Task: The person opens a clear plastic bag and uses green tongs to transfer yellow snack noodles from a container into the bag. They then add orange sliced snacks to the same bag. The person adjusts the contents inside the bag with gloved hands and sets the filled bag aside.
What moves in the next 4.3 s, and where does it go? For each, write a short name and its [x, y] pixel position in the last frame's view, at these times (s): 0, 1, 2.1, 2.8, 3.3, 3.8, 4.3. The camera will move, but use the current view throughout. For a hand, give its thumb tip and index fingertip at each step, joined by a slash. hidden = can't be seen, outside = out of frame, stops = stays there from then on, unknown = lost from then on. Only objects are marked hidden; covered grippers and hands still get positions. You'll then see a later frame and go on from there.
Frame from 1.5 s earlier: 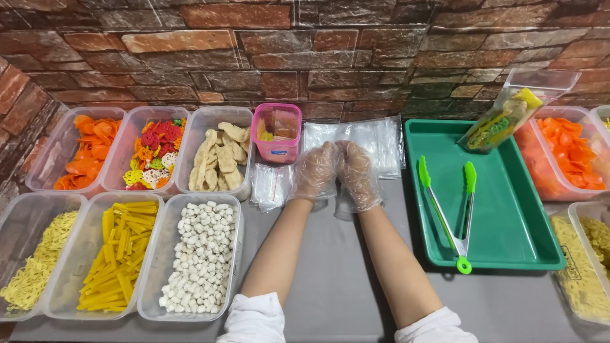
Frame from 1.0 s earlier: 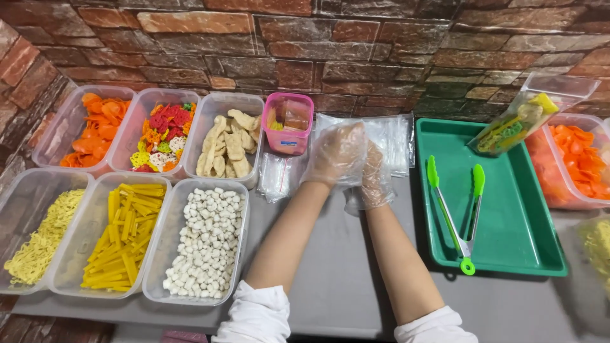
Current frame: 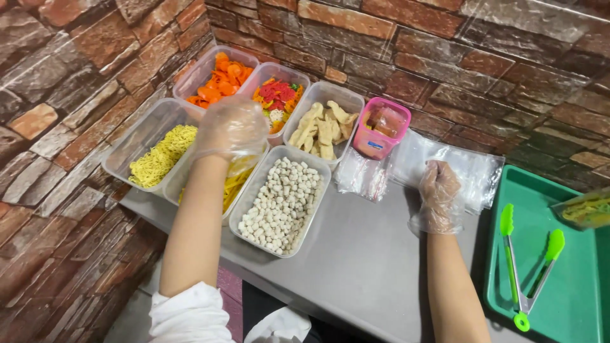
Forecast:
clear plastic container of yellow noodles: [155, 145] [152, 146] [338, 126] [501, 214] [503, 216] [549, 220] [549, 220]
left hand: [260, 123]/[256, 123] [119, 182]/[131, 200] [285, 139]/[274, 136] [414, 171]/[398, 165] [417, 181]/[402, 169] [410, 185]/[398, 169] [408, 189]/[400, 170]
right hand: [434, 160]/[428, 162] [429, 167]/[421, 164] [445, 165]/[437, 163] [495, 207]/[496, 198] [483, 213]/[479, 206] [486, 186]/[506, 175] [492, 167]/[498, 169]

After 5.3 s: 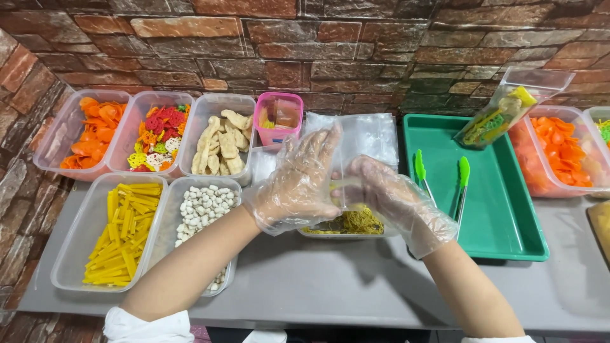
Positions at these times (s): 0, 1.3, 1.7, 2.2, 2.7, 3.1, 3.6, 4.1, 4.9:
clear plastic zip bag: [335, 179] [341, 181] [339, 183] [339, 185] [338, 184] [345, 186] [338, 188] [321, 178] [342, 189]
left hand: [336, 208]/[338, 125] [337, 216]/[343, 134] [341, 218]/[348, 142] [347, 220]/[351, 143] [347, 212]/[361, 143] [351, 222]/[370, 148] [370, 219]/[363, 145] [297, 137]/[284, 129] [352, 238]/[359, 157]
right hand: [352, 162]/[346, 177] [352, 195]/[358, 172] [355, 191]/[350, 181] [359, 185]/[351, 180] [351, 193]/[354, 182] [345, 203]/[346, 197] [353, 199]/[349, 184] [359, 187]/[360, 177] [353, 201]/[347, 192]

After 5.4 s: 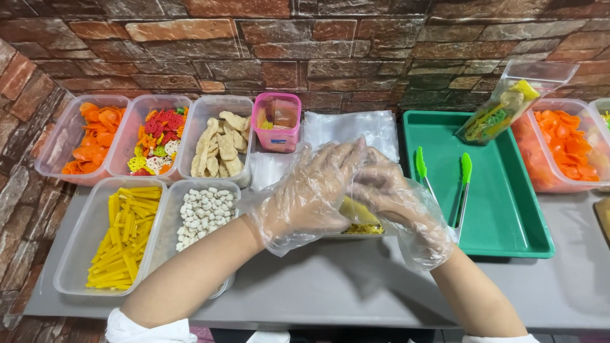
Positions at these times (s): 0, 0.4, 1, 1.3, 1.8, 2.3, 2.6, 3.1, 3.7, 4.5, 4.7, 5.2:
clear plastic zip bag: [341, 189] [338, 185] [319, 184] stops
green-tipped metal tongs: [448, 197] [448, 197] [448, 197] [448, 197] [444, 202] [463, 176] [405, 188] [398, 162] [404, 154] [406, 167] [413, 160] [411, 160]
left hand: [350, 222]/[362, 144] [355, 211]/[352, 144] [324, 209]/[321, 137] [325, 210]/[325, 139] [327, 211]/[321, 144] [315, 207]/[318, 136] [330, 205]/[319, 141] [322, 206]/[319, 139] [319, 203]/[315, 134] [324, 206]/[320, 138] stops
right hand: [335, 189]/[336, 186] [353, 178]/[350, 172] [414, 183]/[457, 148] [409, 191]/[460, 158] [421, 194]/[462, 161] [434, 209]/[433, 150] [388, 206]/[358, 188] [383, 179]/[360, 168] [390, 184]/[372, 166] [399, 196]/[374, 177] [400, 185]/[376, 174] [405, 190]/[381, 170]

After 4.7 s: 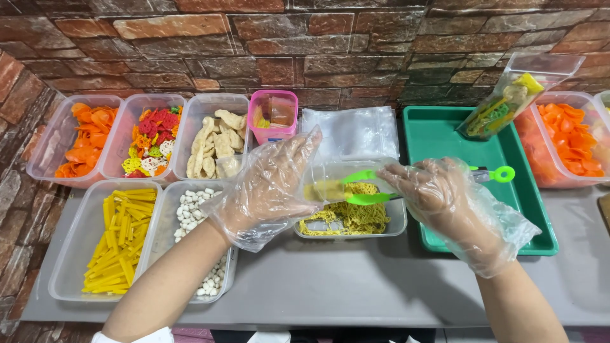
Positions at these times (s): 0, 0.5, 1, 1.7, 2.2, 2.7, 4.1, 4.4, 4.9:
green-tipped metal tongs: [419, 182] [420, 180] [421, 178] [415, 183] [423, 186] [411, 189] [410, 183] [429, 184] [466, 194]
chunk of yellow dried noodles: hidden hidden hidden hidden hidden hidden [333, 188] [340, 179] [363, 172]
left hand: [326, 203]/[317, 134] [326, 205]/[319, 135] [325, 212]/[321, 140] [328, 208]/[320, 140] [325, 208]/[316, 139] [325, 206]/[320, 136] [323, 209]/[323, 136] [318, 203]/[313, 135] [307, 217]/[306, 145]
right hand: [401, 185]/[376, 174] [406, 189]/[382, 170] [403, 182]/[381, 174] [405, 199]/[382, 168] [407, 199]/[390, 175] [404, 204]/[390, 177] [390, 191]/[377, 177] [417, 176]/[396, 169] [446, 180]/[431, 173]

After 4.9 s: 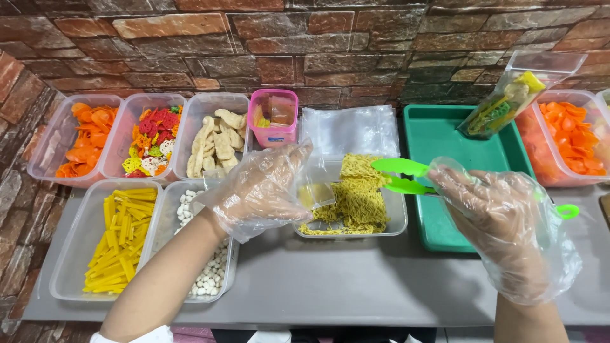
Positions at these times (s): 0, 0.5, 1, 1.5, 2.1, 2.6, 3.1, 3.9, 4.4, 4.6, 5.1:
clear plastic zip bag: [307, 187] [310, 187] [313, 189] [315, 192] [316, 192] [318, 192] [316, 189] [319, 191] [319, 196] stops
green-tipped metal tongs: [467, 193] [455, 195] [440, 191] [431, 196] [424, 194] [411, 198] [434, 193] [426, 190] [409, 190] [421, 191] [395, 191]
chunk of yellow dried noodles: [363, 171] [347, 163] [341, 171] [333, 180] [330, 186] [328, 188] [335, 180] [331, 189] [327, 195] [328, 193] [323, 206]
left hand: [307, 217]/[306, 145] [312, 220]/[307, 142] [316, 221]/[315, 141] [318, 222]/[321, 145] [317, 226]/[327, 151] [327, 225]/[335, 154] [324, 212]/[328, 145] [318, 209]/[336, 148] [323, 227]/[341, 157] [323, 231]/[345, 157] [328, 230]/[345, 163]
right hand: [446, 179]/[432, 173] [437, 185]/[423, 183] [417, 182]/[409, 181] [410, 189]/[397, 186] [402, 196]/[386, 191] [388, 205]/[374, 190] [411, 191]/[396, 183] [409, 190]/[395, 179] [394, 199]/[379, 187] [400, 203]/[385, 195] [370, 199]/[357, 191]

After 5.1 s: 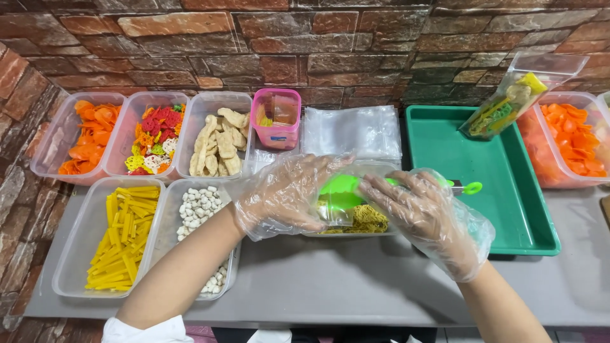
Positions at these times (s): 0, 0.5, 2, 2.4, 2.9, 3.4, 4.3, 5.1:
clear plastic zip bag: [322, 198] [324, 196] [325, 191] [313, 185] [282, 153] [280, 138] [334, 129] [376, 124]
green-tipped metal tongs: [396, 190] [395, 188] [386, 184] [401, 178] [449, 186] [433, 190] stops
chunk of yellow dried noodles: [325, 204] hidden hidden hidden [261, 189] [282, 160] [333, 159] [355, 154]
left hand: [330, 229]/[347, 162] [337, 224]/[361, 150] [332, 223]/[361, 141] [322, 214]/[349, 135] [310, 171]/[302, 86] [270, 114]/[274, 48] [307, 95]/[368, 55] [364, 129]/[388, 101]
right hand: [372, 198]/[359, 189] [376, 197]/[360, 189] [373, 191]/[356, 186] [403, 190]/[392, 156] [427, 181]/[477, 168] [411, 183]/[454, 176] [400, 165]/[409, 157] [375, 137]/[379, 135]

